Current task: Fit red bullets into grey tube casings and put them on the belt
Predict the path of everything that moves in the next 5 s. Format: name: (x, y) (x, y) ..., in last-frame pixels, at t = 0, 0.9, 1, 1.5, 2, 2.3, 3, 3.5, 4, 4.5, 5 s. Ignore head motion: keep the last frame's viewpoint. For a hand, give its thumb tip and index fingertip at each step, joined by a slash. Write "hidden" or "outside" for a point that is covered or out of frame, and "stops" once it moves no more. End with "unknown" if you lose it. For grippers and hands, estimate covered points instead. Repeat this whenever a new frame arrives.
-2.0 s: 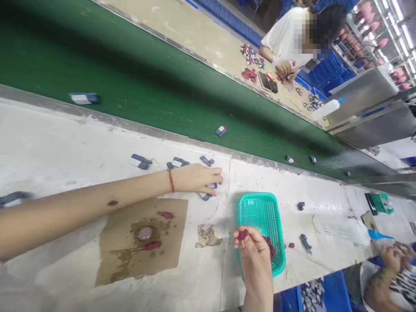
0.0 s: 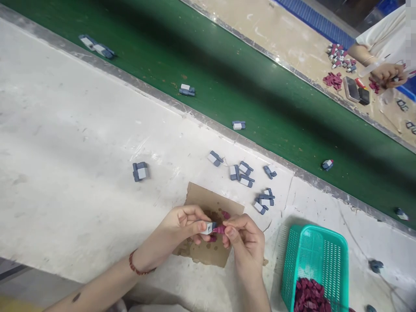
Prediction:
grey tube casing: (209, 228) (225, 234) (234, 235) (295, 152) (368, 191) stops
red bullet: (220, 230) (243, 240) (254, 244) (271, 140) (277, 143) (282, 144) (301, 151) stops
grey tube casing: (239, 126) (239, 126) (239, 126) (239, 126) (305, 167) (322, 167) (203, 208) (187, 206) (184, 211) (179, 191) hidden
red bullet: hidden hidden hidden hidden (302, 295) (321, 295) (240, 228) (220, 222) (214, 229) (236, 224) (318, 194)
grey tube casing: (104, 51) (104, 51) (104, 51) (104, 51) (104, 51) (104, 51) (104, 51) (104, 51) (104, 51) (104, 51) (241, 127)
grey tube casing: (88, 42) (88, 42) (88, 42) (88, 42) (88, 42) (88, 42) (88, 42) (88, 42) (88, 42) (88, 42) (230, 125)
left hand: (216, 224)/(208, 225) (223, 234)/(215, 247) (232, 237)/(226, 247) (268, 139)/(263, 135) (283, 162)/(284, 156) (291, 158)/(296, 152) (209, 208)/(206, 201) (195, 205)/(194, 197) (193, 217)/(193, 205) (203, 195)/(202, 191) (235, 126)/(245, 124)
right hand: (228, 224)/(224, 229) (234, 226)/(230, 235) (242, 227)/(234, 233) (319, 301)/(309, 291) (304, 294)/(299, 296) (329, 299)/(316, 278) (244, 226)/(237, 215) (224, 221)/(216, 214) (212, 232)/(211, 227) (237, 222)/(231, 210) (321, 196)/(311, 189)

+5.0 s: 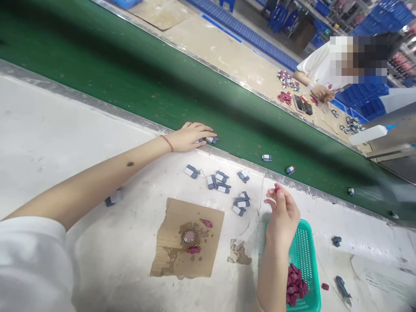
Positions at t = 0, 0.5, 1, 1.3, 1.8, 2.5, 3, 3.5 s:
grey tube casing: hidden hidden hidden (199, 169) (155, 217) (168, 222) (177, 234) (174, 237)
red bullet: (277, 187) (265, 193) (252, 200) (245, 204) (184, 235) (182, 232) (191, 228) (178, 230)
grey tube casing: (266, 158) (270, 161) (251, 189) stops
grey tube casing: (211, 140) (224, 147) (215, 162) (210, 171) stops
grey tube casing: (201, 140) hidden hidden hidden (202, 164) stops
left hand: (207, 139)/(216, 136) (223, 150)/(230, 143) (214, 173)/(221, 167) (206, 172)/(204, 172) (166, 214)/(162, 218) (170, 224)/(178, 221) (176, 234)/(182, 235) (177, 237)/(182, 241)
right hand: (278, 188)/(273, 185) (275, 150)/(271, 157) (260, 182)/(254, 188) (247, 202)/(241, 202) (192, 235)/(186, 243) (188, 230)/(186, 245) (198, 219)/(196, 231) (186, 225)/(182, 234)

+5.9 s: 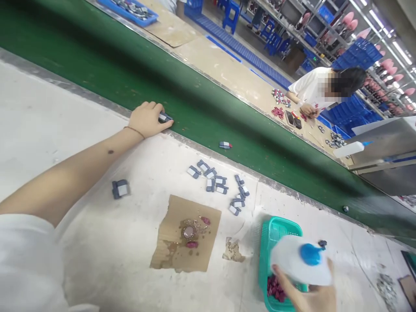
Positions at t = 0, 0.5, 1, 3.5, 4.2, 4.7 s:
grey tube casing: (165, 118) (159, 114) (159, 115) (200, 220) (183, 204) (189, 210)
white squeeze bottle with blue nozzle: (300, 260) (227, 251) (226, 253) (337, 262) stops
red bullet: hidden hidden hidden (277, 258) (189, 223) (203, 215)
left hand: (172, 121)/(164, 113) (172, 119)/(167, 115) (172, 118)/(163, 113) (198, 223)/(189, 219) (184, 210)/(183, 206) (191, 220)/(184, 216)
right hand: (279, 263)/(301, 251) (236, 261)/(228, 238) (234, 259)/(225, 238) (275, 258)/(276, 255) (194, 232)/(184, 230) (206, 219)/(208, 219)

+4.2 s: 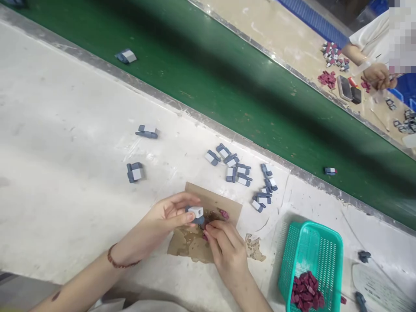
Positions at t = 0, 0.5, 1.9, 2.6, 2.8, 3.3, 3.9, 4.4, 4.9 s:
grey tube casing: (196, 215) (203, 221) (217, 147) (341, 177) stops
red bullet: (205, 229) (222, 222) (254, 161) (280, 136) stops
grey tube casing: (126, 56) (126, 56) (126, 56) (204, 104) (213, 101) (207, 205) (192, 215) (196, 222) (197, 235)
red bullet: hidden hidden hidden hidden (313, 272) (264, 247) (203, 226) (218, 229) (207, 234)
left hand: (200, 213)/(199, 204) (208, 223)/(201, 215) (232, 152)/(222, 140) (209, 107)/(209, 97) (219, 105)/(217, 98) (208, 203)/(205, 194) (195, 220)/(196, 207) (200, 229)/(201, 222) (204, 237)/(208, 241)
right hand: (211, 233)/(200, 230) (226, 223)/(228, 224) (311, 282)/(303, 274) (307, 272)/(300, 267) (314, 274)/(303, 262) (266, 246)/(258, 240) (206, 228)/(202, 230) (225, 227)/(217, 227) (215, 233)/(206, 233)

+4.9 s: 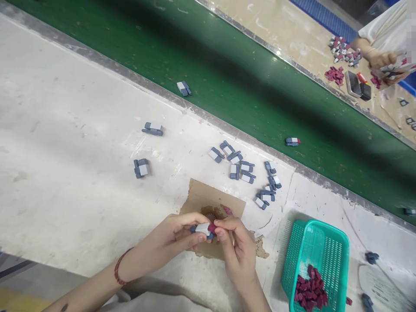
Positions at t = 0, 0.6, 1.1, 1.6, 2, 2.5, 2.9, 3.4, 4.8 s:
grey tube casing: (202, 229) (207, 230) (202, 107) (221, 111) (237, 115) stops
red bullet: (212, 228) (218, 232) (213, 108) (231, 111) (244, 114) stops
grey tube casing: (184, 88) (184, 88) (184, 88) (184, 88) (243, 126) (251, 165) (198, 210) (195, 217) (230, 228)
red bullet: hidden hidden hidden hidden (318, 286) (336, 297) (227, 232) (214, 219) (244, 233)
left hand: (208, 232)/(212, 236) (212, 233)/(216, 234) (205, 117)/(199, 112) unknown
right hand: (219, 228)/(210, 228) (221, 230)/(217, 234) (320, 269)/(312, 260) (298, 283)/(293, 277) (306, 281)/(302, 271) (324, 287)/(318, 279) (225, 229)/(221, 234) (221, 223)/(214, 229) (254, 247)/(246, 245)

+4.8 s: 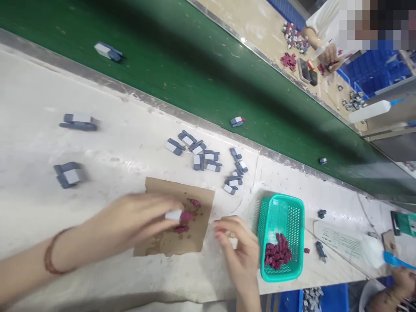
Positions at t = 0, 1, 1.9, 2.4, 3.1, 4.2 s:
grey tube casing: (173, 215) (195, 92) stops
red bullet: (186, 217) (205, 90) stops
grey tube casing: (109, 52) (146, 67) (130, 197) (138, 217) (134, 226) (140, 76)
red bullet: hidden hidden (172, 210) (158, 216) (147, 227) (155, 79)
left hand: (176, 224)/(180, 218) (154, 73)/(157, 70) (156, 203)/(159, 192) (162, 219)/(161, 211) (159, 220)/(172, 213) (160, 81)/(149, 72)

